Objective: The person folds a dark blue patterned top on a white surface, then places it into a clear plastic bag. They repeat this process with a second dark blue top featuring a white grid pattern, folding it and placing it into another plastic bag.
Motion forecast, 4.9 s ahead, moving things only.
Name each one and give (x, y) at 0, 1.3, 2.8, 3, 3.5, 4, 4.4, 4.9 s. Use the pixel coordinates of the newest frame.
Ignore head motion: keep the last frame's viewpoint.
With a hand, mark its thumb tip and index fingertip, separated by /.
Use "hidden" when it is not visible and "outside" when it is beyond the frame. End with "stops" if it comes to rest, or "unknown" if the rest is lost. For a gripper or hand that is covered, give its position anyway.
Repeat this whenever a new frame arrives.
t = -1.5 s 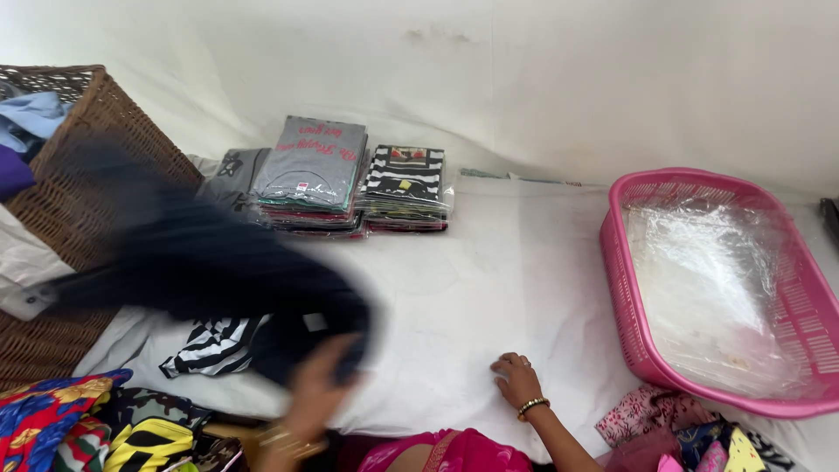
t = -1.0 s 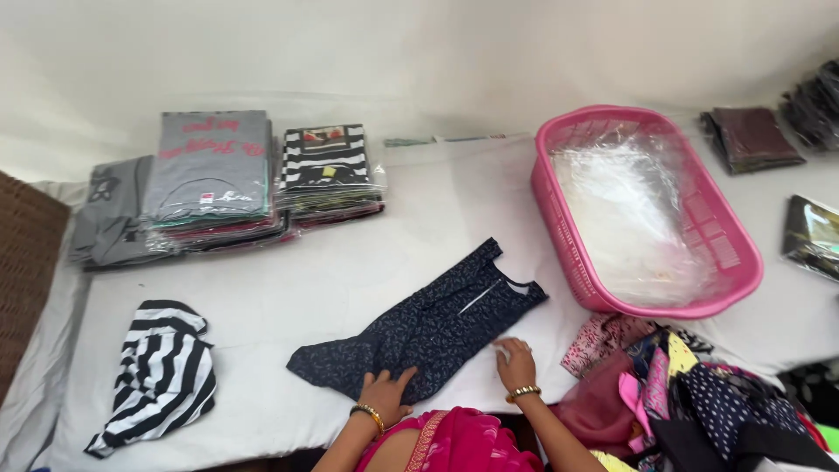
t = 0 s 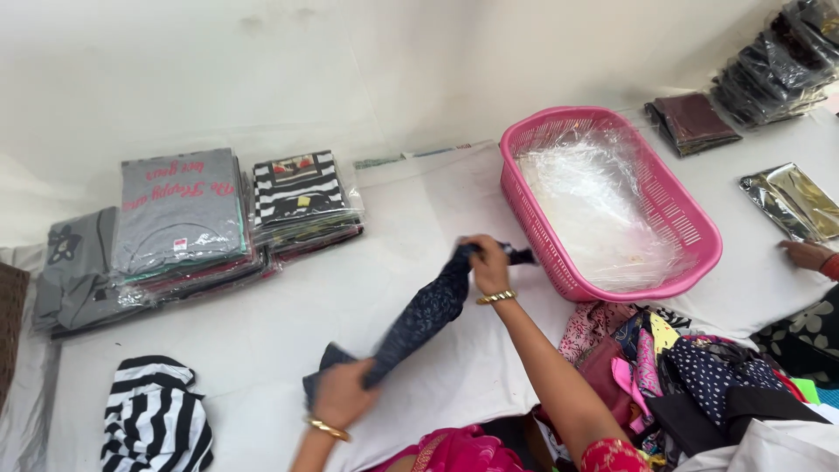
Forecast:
dark blue patterned top: (419, 317) (422, 331) (406, 319) (393, 336) (384, 336) stops
left hand: (377, 391)/(379, 366) (334, 314)/(335, 305) (266, 389)/(268, 381) (282, 438)/(283, 428) (280, 432)/(275, 421) (288, 420)/(283, 413) stops
right hand: (474, 255)/(463, 243) (382, 380)/(387, 350) (538, 356)/(532, 350) (525, 383)/(516, 375) (495, 311)/(492, 303) (473, 311)/(456, 290) (474, 296)/(467, 293) (483, 326)/(489, 306)

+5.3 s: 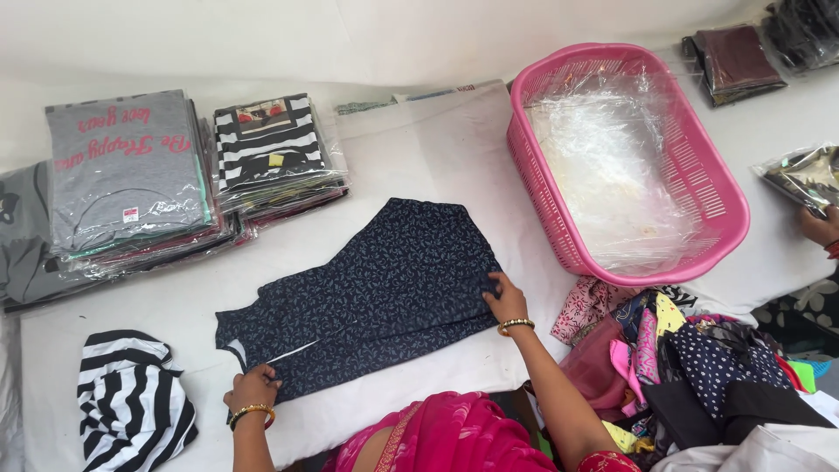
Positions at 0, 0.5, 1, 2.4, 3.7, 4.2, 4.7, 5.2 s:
dark blue patterned top: (374, 302) (392, 295) (415, 291) (379, 322) (372, 329) (375, 326) (374, 331) (366, 328)
left hand: (281, 385)/(275, 380) (349, 281)/(343, 265) (422, 214)/(419, 214) (259, 349)/(256, 328) (363, 329)/(364, 322) (346, 362)/(330, 333) (251, 404)/(212, 423) (297, 378)/(249, 390)
right hand: (484, 296)/(492, 276) (469, 293)/(477, 266) (474, 294)/(477, 274) (490, 286)/(484, 278) (494, 292)/(489, 273) (419, 323)/(417, 292) (419, 324)/(417, 294) (473, 296)/(491, 277)

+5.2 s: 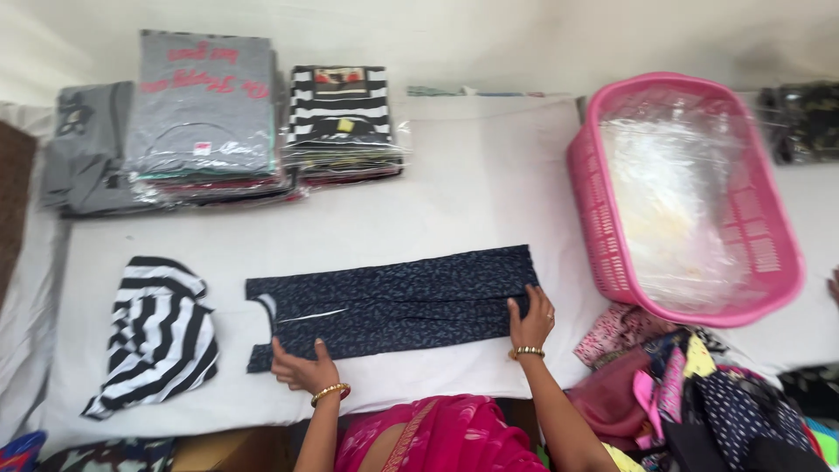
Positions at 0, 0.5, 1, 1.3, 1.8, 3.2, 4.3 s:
dark blue patterned top: (396, 308) (390, 306) (384, 314) (369, 320) (368, 318) (366, 305) (430, 309)
left hand: (319, 342)/(273, 343) (421, 337)/(405, 303) (438, 336)/(434, 311) (441, 309)/(440, 299) (415, 333)/(410, 317) (325, 353)/(314, 353) (405, 341)/(375, 320)
right hand: (506, 299)/(527, 284) (508, 291)/(534, 281) (500, 292)/(510, 275) (439, 330)/(443, 297) (431, 319)/(436, 283) (305, 259)/(293, 258) (448, 278)/(447, 251)

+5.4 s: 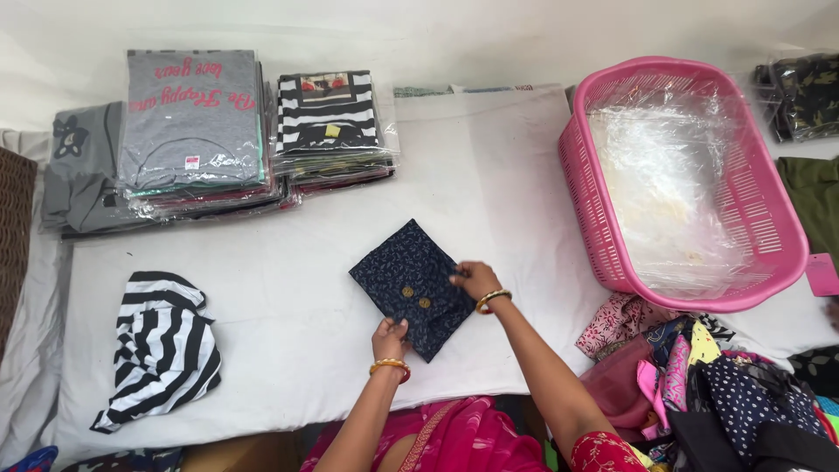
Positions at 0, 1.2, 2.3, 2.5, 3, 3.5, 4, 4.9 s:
left hand: (405, 319)/(398, 322) (399, 307)/(391, 315) (414, 319)/(385, 313) (402, 319)/(387, 311) (395, 325)/(380, 315) (390, 325)/(385, 318) (394, 331)/(389, 326) (395, 330)/(389, 327)
right hand: (451, 279)/(458, 273) (441, 266)/(450, 266) (444, 274)/(453, 268) (449, 283)/(458, 283) (452, 307)/(457, 295) (623, 202)/(650, 179) (623, 219)/(621, 199) (631, 217)/(618, 192)

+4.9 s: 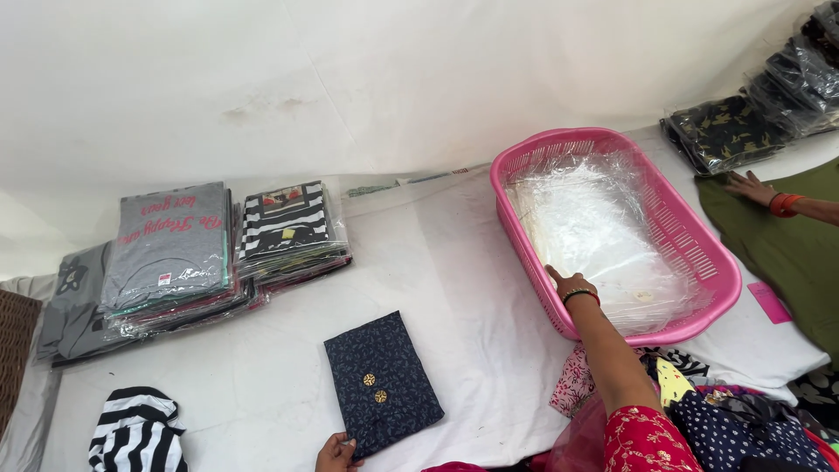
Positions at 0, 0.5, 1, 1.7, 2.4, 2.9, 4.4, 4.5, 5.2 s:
dark blue patterned top: (383, 383) (381, 385) (382, 385) (378, 384) (349, 411) (347, 409) (330, 420) (327, 421) (382, 373)
clear plastic bag: hidden (589, 232) (622, 228) (603, 243) (387, 360) (410, 335) (437, 332) stops
left hand: (357, 436)/(354, 433) (357, 438)/(354, 434) (355, 439)/(354, 435) (353, 432)/(344, 426) (310, 462)/(307, 447) (303, 461)/(303, 447) (300, 452)/(295, 437) (301, 454)/(293, 434) (391, 429)/(386, 377)
right hand: (565, 286)/(549, 264) (585, 267)/(587, 258) (601, 264)/(622, 243) (562, 256)/(564, 258) (430, 330)/(428, 335) (469, 310)/(466, 288) (354, 441)/(371, 428) (346, 445)/(358, 425) (398, 404)/(401, 379)

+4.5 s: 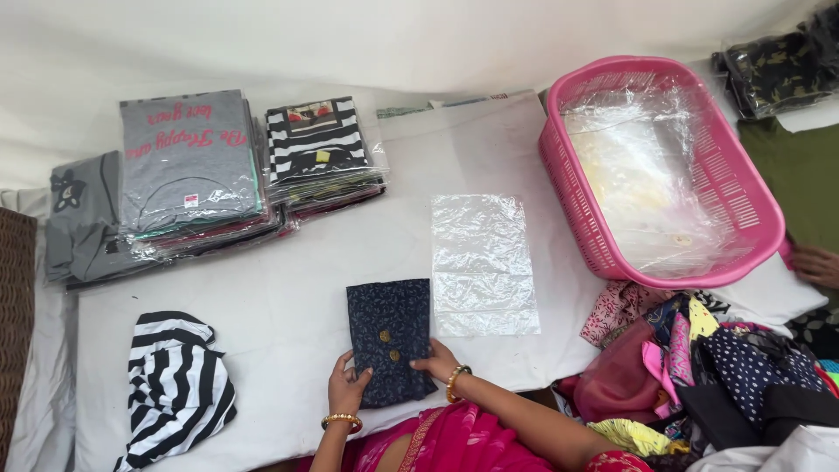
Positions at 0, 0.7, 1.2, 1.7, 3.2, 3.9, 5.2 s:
dark blue patterned top: (391, 341) (461, 296) (593, 305) (580, 302) (532, 341) (538, 335) (505, 279)
clear plastic bag: (482, 265) (482, 265) (481, 253) (481, 248) (463, 243) (481, 266) (498, 263)
left hand: (372, 370)/(360, 352) (478, 348)/(470, 301) (472, 325)/(487, 309) (480, 309)/(479, 309) (503, 300)/(501, 299) (548, 316)/(542, 313) (573, 343)/(576, 341)
right hand: (412, 362)/(418, 345) (474, 326)/(473, 303) (594, 331)/(606, 311) (590, 333)/(600, 310) (569, 379)/(561, 348) (557, 361)/(556, 329) (523, 332)/(524, 310)

